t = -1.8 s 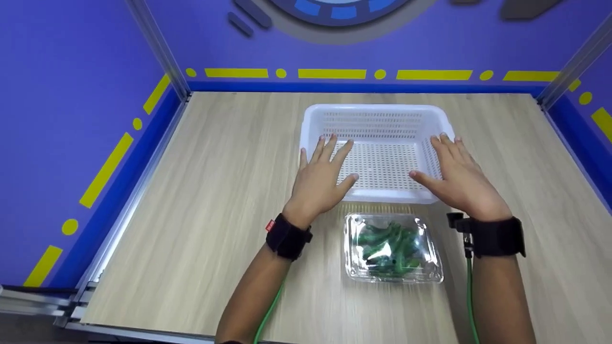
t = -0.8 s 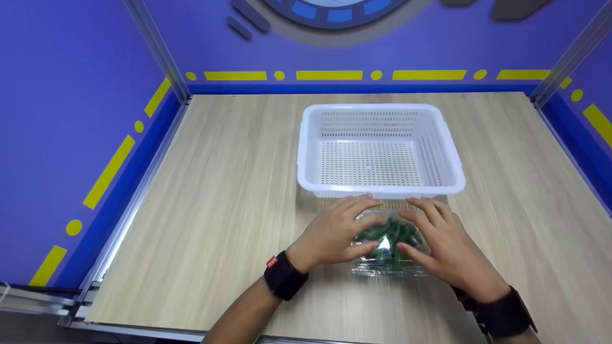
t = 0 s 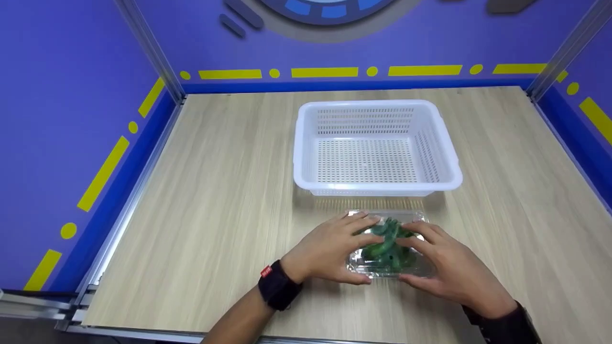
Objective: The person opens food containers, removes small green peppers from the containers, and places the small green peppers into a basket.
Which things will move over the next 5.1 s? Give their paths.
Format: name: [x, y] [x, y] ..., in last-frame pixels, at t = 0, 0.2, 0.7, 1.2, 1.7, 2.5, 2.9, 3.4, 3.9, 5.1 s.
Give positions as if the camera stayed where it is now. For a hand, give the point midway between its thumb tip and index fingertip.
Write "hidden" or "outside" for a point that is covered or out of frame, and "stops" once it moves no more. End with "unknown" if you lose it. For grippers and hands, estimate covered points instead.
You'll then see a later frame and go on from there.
right hand: [399, 264] [402, 264] [404, 264] [401, 266] [400, 266] [406, 262] [405, 261] [404, 262] [404, 262] [415, 263]

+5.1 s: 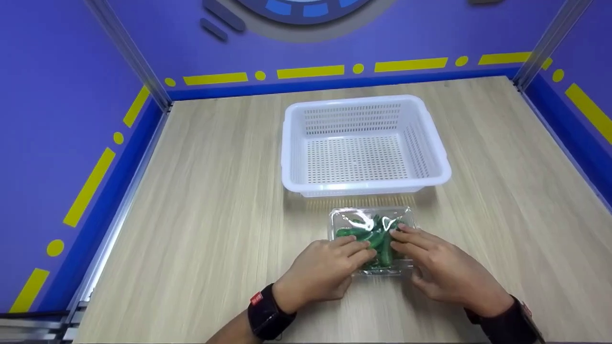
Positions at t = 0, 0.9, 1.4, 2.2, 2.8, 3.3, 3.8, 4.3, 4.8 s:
clear plastic clamshell container: [374, 243] [379, 243] [378, 244] [374, 244] [375, 246] [376, 248] [376, 253] [371, 254] [370, 255]
left hand: [366, 262] [364, 239] [365, 249] [375, 279] [375, 281] [371, 284] [364, 285] [348, 270] [342, 263]
right hand: [407, 261] [416, 230] [418, 221] [415, 196] [415, 192] [429, 207] [414, 229] [416, 250] [424, 252]

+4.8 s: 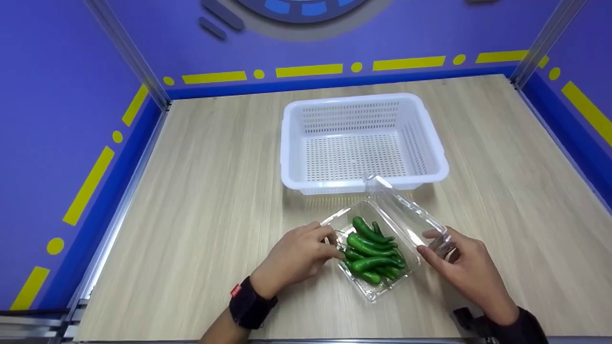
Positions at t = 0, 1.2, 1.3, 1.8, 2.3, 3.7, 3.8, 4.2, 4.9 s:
clear plastic clamshell container: [369, 251] [359, 248] [360, 248] [360, 247] [360, 245] stops
left hand: [342, 259] [330, 237] [330, 237] [330, 237] [331, 236] [295, 137] stops
right hand: [422, 248] [464, 242] [463, 242] [436, 236] [377, 241] [362, 235] stops

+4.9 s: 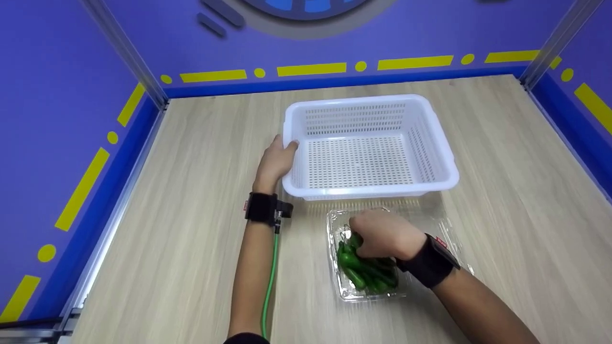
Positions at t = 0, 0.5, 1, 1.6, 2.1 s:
small green pepper: [357, 240] [360, 236] [358, 231] [359, 212] [363, 201]
right hand: [367, 249] [363, 241] [357, 238] [356, 218] [361, 206]

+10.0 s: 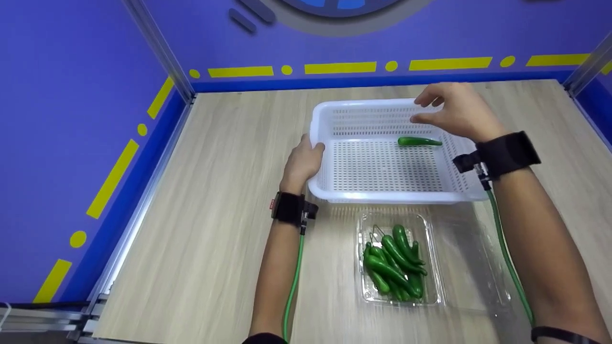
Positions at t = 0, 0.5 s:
right hand: [415, 118] [420, 134]

